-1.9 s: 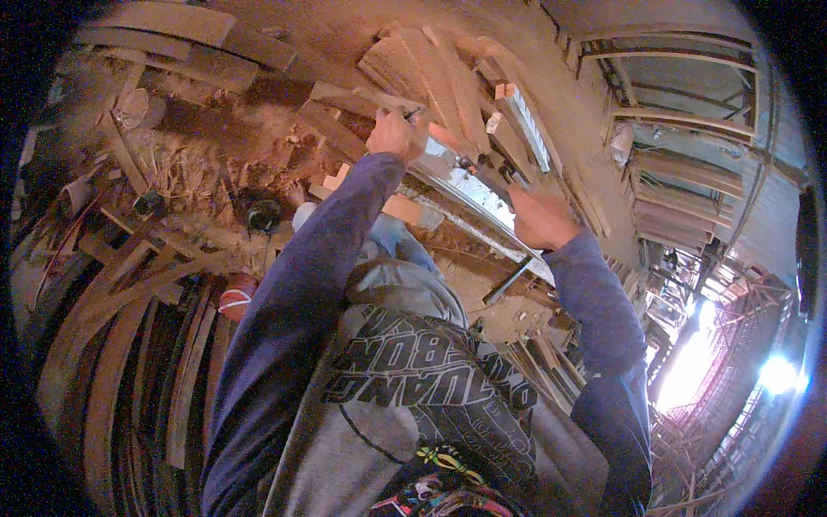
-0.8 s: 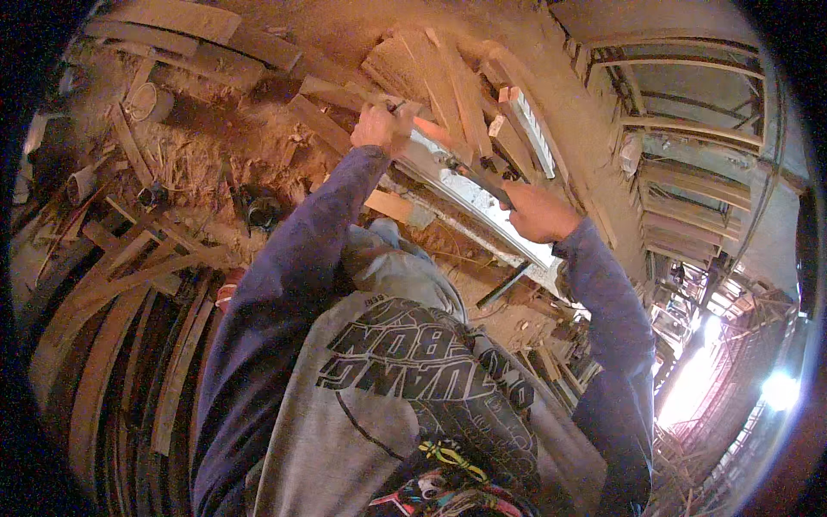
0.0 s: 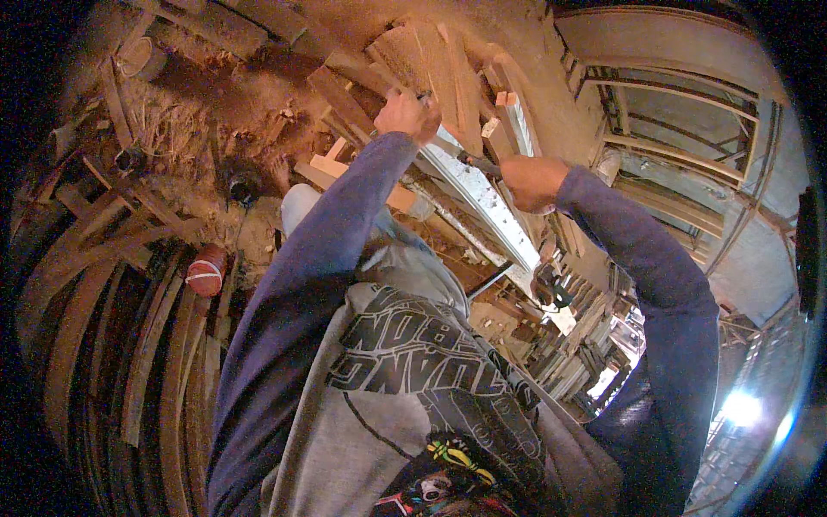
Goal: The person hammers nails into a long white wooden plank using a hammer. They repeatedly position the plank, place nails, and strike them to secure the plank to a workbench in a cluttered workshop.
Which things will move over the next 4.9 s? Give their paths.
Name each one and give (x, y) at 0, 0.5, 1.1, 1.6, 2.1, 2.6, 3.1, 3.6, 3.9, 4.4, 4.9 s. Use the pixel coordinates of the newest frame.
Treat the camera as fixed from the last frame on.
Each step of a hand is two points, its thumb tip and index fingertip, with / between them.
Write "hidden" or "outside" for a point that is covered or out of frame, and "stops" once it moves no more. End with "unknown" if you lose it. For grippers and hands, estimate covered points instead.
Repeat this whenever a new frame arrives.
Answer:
black pincers with orange bands: (486, 167) (495, 183) (507, 237) (510, 289) (515, 287) (507, 284) (503, 284) (529, 274) (500, 215) (486, 176) (482, 168)
long dark nail: (421, 97) (417, 98) hidden hidden hidden hidden hidden hidden (391, 88) (414, 96) (417, 96)
left hand: (433, 101)/(414, 99) (435, 100)/(412, 97) (404, 96)/(379, 98) (346, 64)/(338, 66) (338, 50)/(334, 62) (340, 55)/(338, 62) (341, 60)/(337, 64) (351, 79)/(344, 72) (406, 94)/(386, 88) (427, 102)/(402, 100) (432, 101)/(412, 97)
right hand: (517, 198)/(523, 192) (512, 208)/(515, 190) (494, 252)/(501, 256) (501, 288)/(502, 289) (511, 297)/(513, 292) (499, 295)/(500, 280) (494, 294)/(496, 284) (517, 295)/(521, 278) (506, 246)/(505, 228) (510, 217)/(509, 196) (500, 205)/(504, 187)

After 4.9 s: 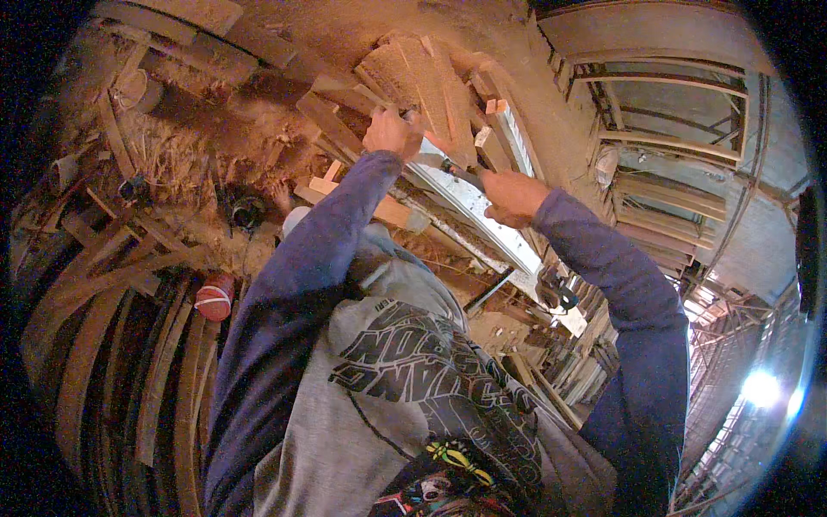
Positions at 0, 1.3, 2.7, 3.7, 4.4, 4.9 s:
black pincers with orange bands: (470, 177) (517, 304) (480, 218) (443, 141) (450, 198) (427, 224)
long dark nail: (403, 112) hidden hidden (381, 144) (385, 149) (368, 172)
left hand: (417, 117)/(399, 113) (320, 76)/(319, 79) (378, 110)/(371, 111) (402, 156)/(387, 140) (405, 154)/(402, 149) (386, 185)/(382, 187)
right hand: (492, 211)/(495, 193) (511, 305)/(507, 306) (490, 249)/(484, 231) (465, 169)/(478, 159) (449, 223)/(461, 220) (439, 250)/(443, 241)

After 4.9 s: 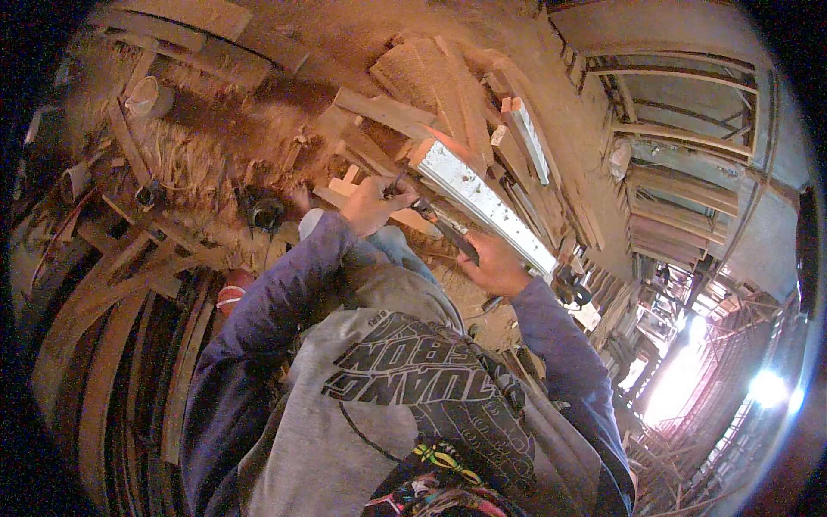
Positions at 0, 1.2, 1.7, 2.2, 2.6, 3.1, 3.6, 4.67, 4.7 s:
black pincers with orange bands: (451, 233) (475, 174) (473, 175) (477, 194) (480, 193) (484, 191) (474, 177) (479, 186) (478, 183)
long dark nail: (394, 184) (415, 172) (415, 178) (413, 186) hidden hidden hidden hidden hidden
left hand: (412, 197)/(408, 198) (421, 182)/(419, 168) (424, 185)/(420, 161) (417, 192)/(420, 168) (423, 190)/(425, 164) (427, 189)/(428, 163) (425, 194)/(425, 163) (426, 194)/(416, 161) (423, 195)/(415, 162)
right hand: (462, 257)/(466, 249) (475, 178)/(474, 186) (483, 183)/(481, 184) (499, 215)/(487, 203) (517, 224)/(502, 210) (523, 215)/(517, 204) (503, 177)/(501, 184) (515, 222)/(499, 215) (514, 224)/(499, 216)

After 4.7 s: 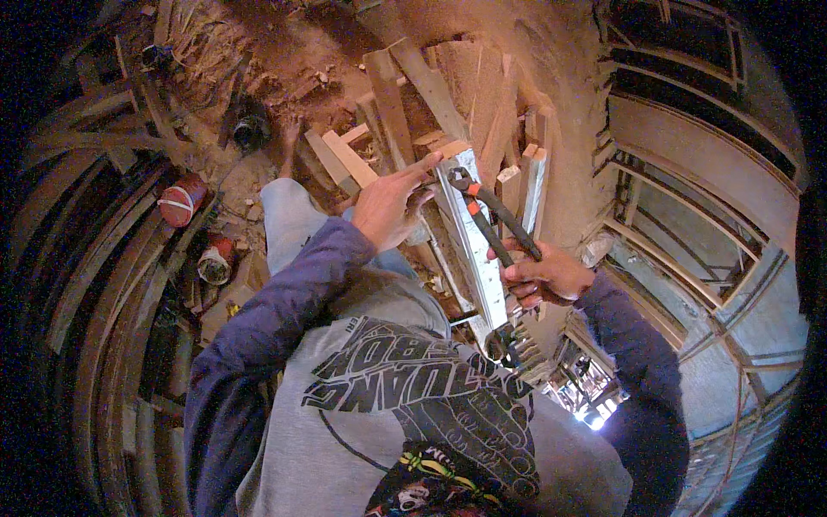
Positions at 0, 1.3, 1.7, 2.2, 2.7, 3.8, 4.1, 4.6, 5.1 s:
black pincers with orange bands: (488, 215) (454, 333) (468, 364) (489, 374) (500, 343) stops
long dark nail: hidden (462, 242) (462, 291) (475, 323) (452, 338) (383, 369) (396, 379) hidden hidden
left hand: (424, 196)/(436, 157) (471, 267)/(465, 264) (460, 305)/(455, 302) (471, 330)/(468, 328) (454, 339)/(451, 338) (393, 366)/(390, 362) (402, 377)/(400, 376) (422, 381)/(418, 383) (420, 382)/(417, 381)
right hand: (507, 276)/(492, 259) (399, 331)/(410, 313) (418, 358)/(430, 337) (452, 365)/(456, 352) (468, 330)/(488, 331) (483, 310)/(491, 308) (481, 309)/(488, 306) (474, 317)/(481, 309) (478, 317)/(480, 313)

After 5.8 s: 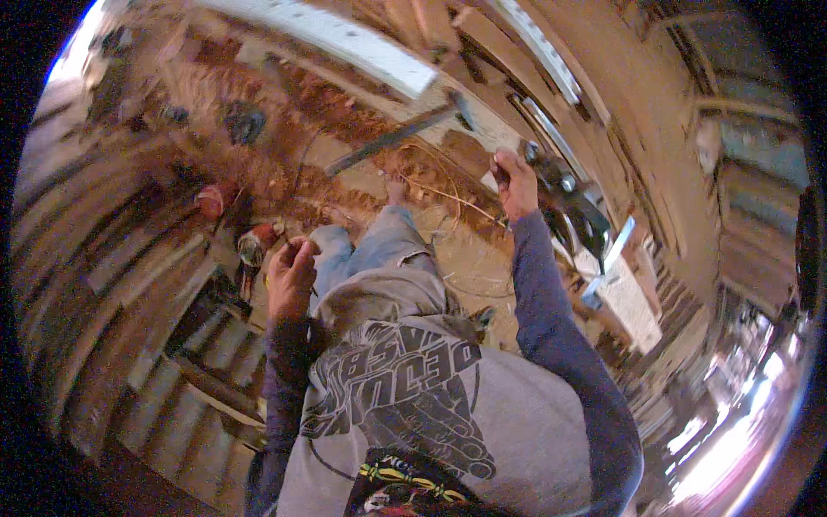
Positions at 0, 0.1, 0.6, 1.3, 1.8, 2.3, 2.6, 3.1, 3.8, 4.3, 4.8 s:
left hand: (311, 242)/(316, 248) (313, 242)/(320, 248) (279, 253)/(287, 253) (256, 253)/(262, 250) (264, 255)/(269, 253) (339, 284)/(341, 287) (348, 281)/(349, 284) (343, 278)/(344, 281) (325, 311)/(321, 317) (317, 277)/(309, 283) (309, 277)/(301, 276)
right hand: (496, 159)/(494, 154) (470, 168)/(467, 162) (346, 224)/(350, 219) (336, 255)/(342, 253) (311, 237)/(316, 237) (260, 235)/(263, 235) (261, 232)/(265, 228) (227, 293)/(229, 289) (136, 413)/(118, 396) outside unknown

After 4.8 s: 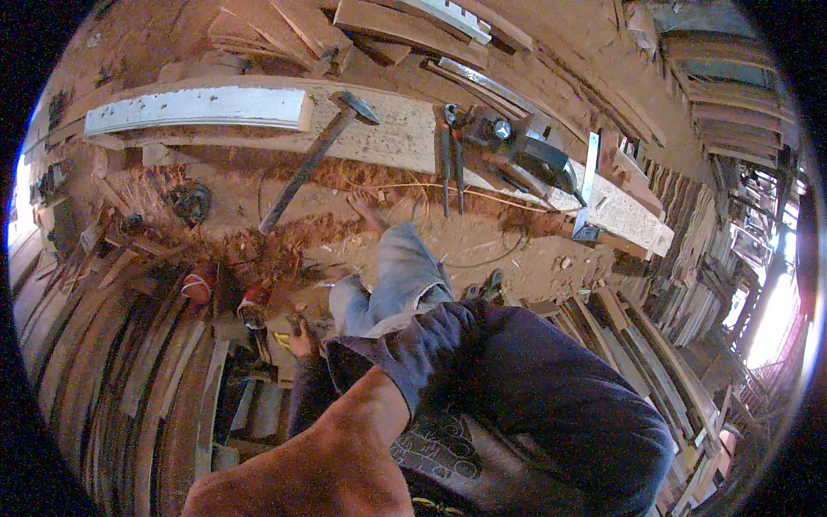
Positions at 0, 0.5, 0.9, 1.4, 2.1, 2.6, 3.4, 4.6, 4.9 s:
long dark nail: hidden hidden hidden hidden hidden hidden hidden (323, 267) (304, 278)
small bent nails: hidden hidden hidden hidden hidden hidden (409, 141) (338, 255) (318, 273)
left hand: (305, 321)/(300, 322) (306, 323)/(295, 320) (306, 328)/(300, 335) (312, 332)/(308, 339) (314, 332)/(310, 341) (310, 328)/(306, 337) (308, 329)/(304, 333) (301, 239)/(324, 180) (288, 250)/(303, 195)

